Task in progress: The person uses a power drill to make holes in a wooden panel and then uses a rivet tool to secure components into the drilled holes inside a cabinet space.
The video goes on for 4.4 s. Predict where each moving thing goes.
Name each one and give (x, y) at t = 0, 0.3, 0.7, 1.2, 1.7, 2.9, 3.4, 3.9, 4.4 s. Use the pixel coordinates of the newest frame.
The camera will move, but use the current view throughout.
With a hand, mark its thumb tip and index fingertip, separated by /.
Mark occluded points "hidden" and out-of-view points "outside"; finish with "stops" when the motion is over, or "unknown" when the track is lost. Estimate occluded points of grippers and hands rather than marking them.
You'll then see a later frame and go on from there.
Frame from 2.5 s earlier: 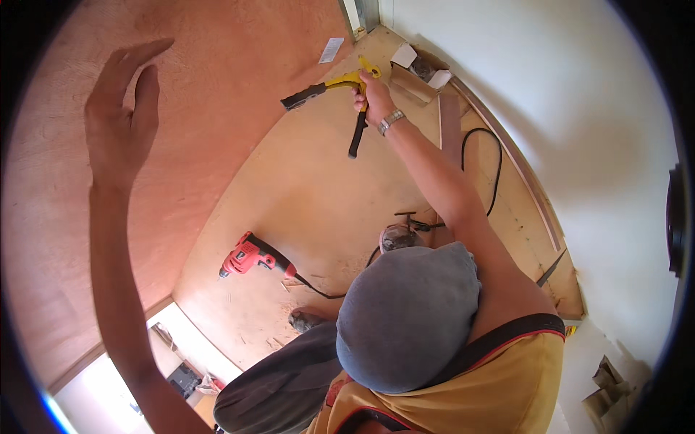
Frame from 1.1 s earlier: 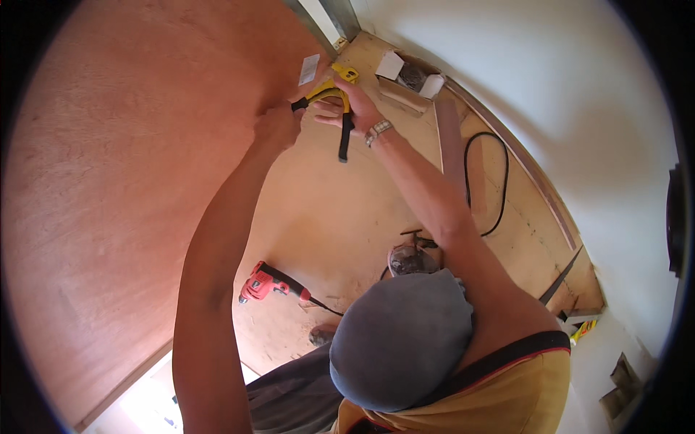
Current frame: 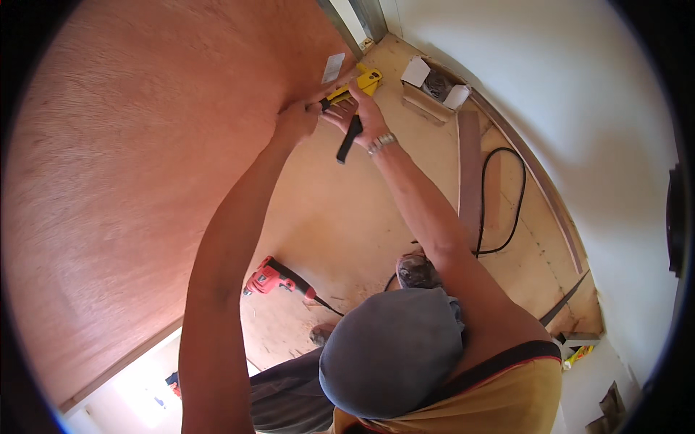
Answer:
yellow hand rivet tool with black grips: (361, 86) (357, 84) (368, 80) (354, 85) (360, 83) (351, 131) (370, 93) (376, 87) (375, 86)
left hand: (317, 104)/(309, 109) (330, 128)/(314, 97) (329, 123)/(322, 106) (319, 104)/(304, 105) (340, 145)/(326, 93) (317, 167)/(329, 180) (332, 126)/(329, 127) (336, 121)/(334, 119) (335, 122)/(333, 118)
right hand: (349, 85)/(339, 93) (344, 76)/(340, 84) (343, 73)/(340, 84) (355, 86)/(341, 98) (349, 75)/(339, 83) (355, 155)/(352, 166) (377, 132)/(379, 137) (382, 123)/(382, 127) (382, 124)/(382, 129)

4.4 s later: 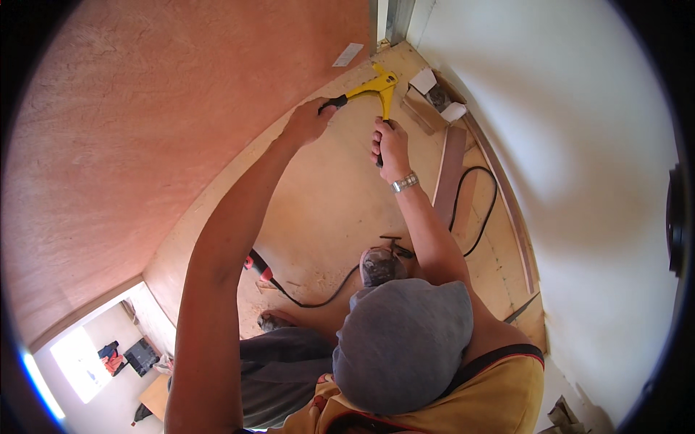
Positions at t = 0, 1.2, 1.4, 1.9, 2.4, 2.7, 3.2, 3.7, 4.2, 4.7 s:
yellow hand rivet tool with black grips: (381, 85) (373, 75) (374, 70) (362, 71) (362, 71) (392, 66) (355, 62) (377, 68) (399, 63) (350, 75)
left hand: (333, 107)/(330, 104) (338, 57)/(340, 60) (385, 31)/(373, 28) (396, 19)/(383, 9) (392, 12)/(386, 2) (392, 24)/(381, 13) (383, 12)/(385, 2) (379, 16)/(372, 5) (388, 42)/(374, 27) (354, 33)/(367, 20)
right hand: (377, 120)/(376, 124) (396, 103)/(397, 94) (422, 89)/(423, 81) (393, 98)/(401, 88) (372, 109)/(376, 98) (448, 74)/(454, 66) (336, 106)/(348, 93) (403, 77)/(411, 73) (455, 64)/(457, 60) (325, 120)/(335, 104)

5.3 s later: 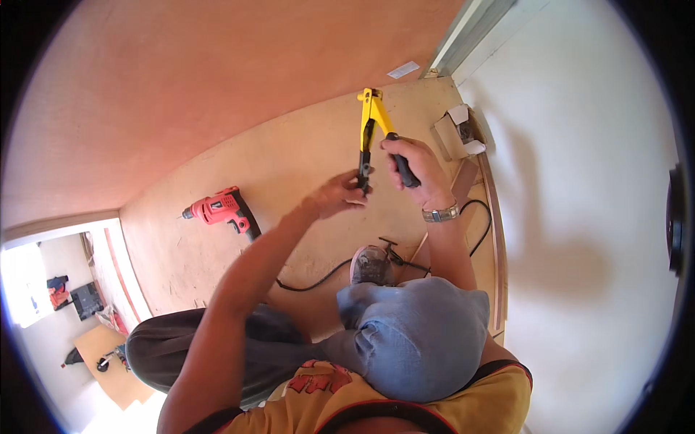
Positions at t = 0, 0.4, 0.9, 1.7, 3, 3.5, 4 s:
yellow hand rivet tool with black grips: (374, 111) (381, 105) (407, 110) (406, 98) (320, 158) stops
left hand: (363, 193)/(370, 172) (368, 198)/(375, 174) (287, 195)/(292, 176) (165, 231)/(168, 218) (178, 177)/(178, 164) (243, 115)/(243, 115) (228, 152)/(229, 144)
right hand: (387, 144)/(386, 152) (382, 167)/(385, 154) (372, 116)/(368, 123) (383, 84)/(374, 88) (355, 185)/(355, 172) unknown

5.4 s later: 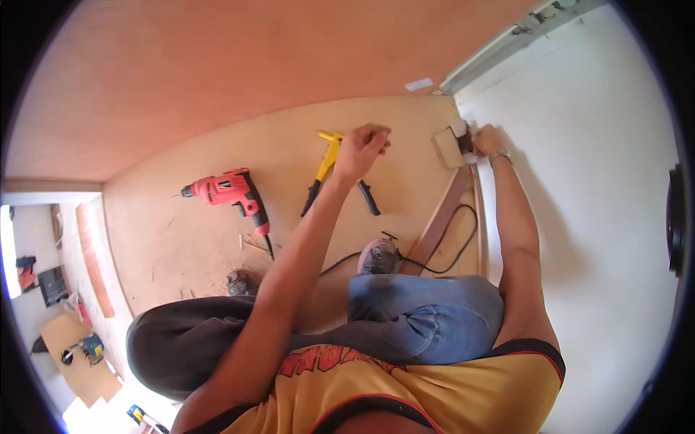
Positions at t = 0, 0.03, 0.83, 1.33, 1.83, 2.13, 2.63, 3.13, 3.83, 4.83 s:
yellow hand rivet tool with black grips: (332, 151) (332, 151) (332, 151) (307, 138) (319, 128) (327, 129) (336, 131) (343, 125) (314, 145) (314, 129)
small metal blind rivet: hidden hidden hidden hidden (267, 118) (273, 120) (284, 121) (302, 103) (299, 125) (301, 109)
left hand: (387, 130)/(390, 130) (386, 138)/(390, 138) (309, 147)/(312, 146) (295, 124)/(303, 120) (257, 107)/(261, 105) (258, 107)/(263, 105) (270, 109)/(274, 109) (302, 113)/(305, 106) (321, 144)/(333, 141) (318, 129)/(328, 128)
right hand: (472, 139)/(476, 141) (469, 136)/(473, 136) (363, 179)/(369, 161) (342, 171)/(337, 164) (359, 156)/(356, 148) (367, 155)/(364, 148) (376, 156)/(373, 147) (377, 156)/(374, 144) (367, 139)/(366, 126) (364, 121)/(360, 111)

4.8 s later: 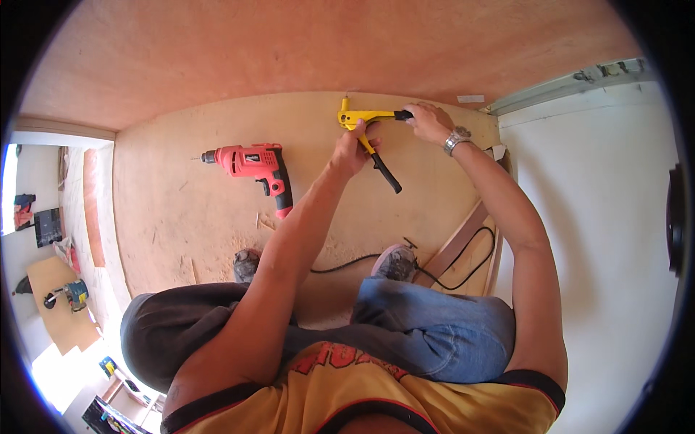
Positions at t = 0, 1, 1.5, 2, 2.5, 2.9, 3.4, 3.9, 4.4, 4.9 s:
yellow hand rivet tool with black grips: (357, 118) (359, 112) (358, 112) (360, 112) (362, 114) (356, 110) (362, 110) (347, 107) (374, 110) (362, 112)
left hand: (361, 119)/(370, 121) (361, 108)/(371, 110) (371, 101)/(378, 104) (381, 98)/(382, 102) (380, 109)/(385, 120) (369, 97)/(385, 101) (375, 94)/(385, 97) (370, 92)/(378, 97) (376, 101)/(389, 104) (371, 97)/(385, 99)
right hand: (410, 122)/(406, 110) (409, 109)/(406, 100) (415, 157)/(413, 99) (418, 126)/(417, 117) (404, 112)/(413, 107) (394, 141)/(408, 97) (424, 133)/(416, 108) (404, 117)/(407, 103) (401, 121)/(407, 103) (415, 147)/(409, 101)

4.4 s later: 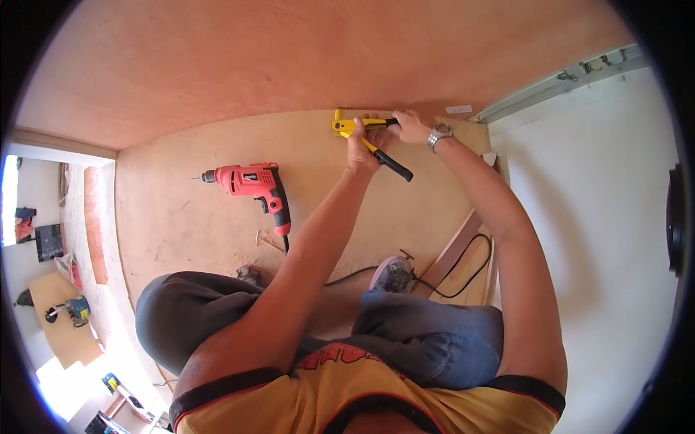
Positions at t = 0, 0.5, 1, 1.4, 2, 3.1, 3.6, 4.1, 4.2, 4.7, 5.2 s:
yellow hand rivet tool with black grips: (351, 127) (339, 129) (343, 129) (339, 137) (361, 150) (333, 226) (333, 226) (333, 226) (333, 226) (333, 226) (345, 223)
red corded power drill: (251, 181) (251, 181) (251, 181) (251, 181) (251, 181) (209, 207) (188, 219) (189, 234) (187, 234) (213, 226) (213, 226)
left hand: (352, 118)/(365, 119) (347, 114)/(361, 115) (350, 113)/(360, 115) (349, 123)/(355, 130) (380, 162)/(379, 165) (198, 227)/(204, 200) (188, 235)/(189, 203) (176, 234)/(185, 217) (185, 218)/(192, 205) (328, 182)/(329, 164) (231, 185)/(238, 185)
right hand: (378, 135)/(383, 117) (393, 159)/(384, 114) (392, 134)/(385, 116) (386, 148)/(384, 133) (401, 159)/(407, 148) (420, 157)/(429, 160) (471, 162)/(477, 160) (474, 163)/(478, 164) (485, 160)/(488, 161) (332, 175)/(333, 171) (376, 227)/(380, 212)

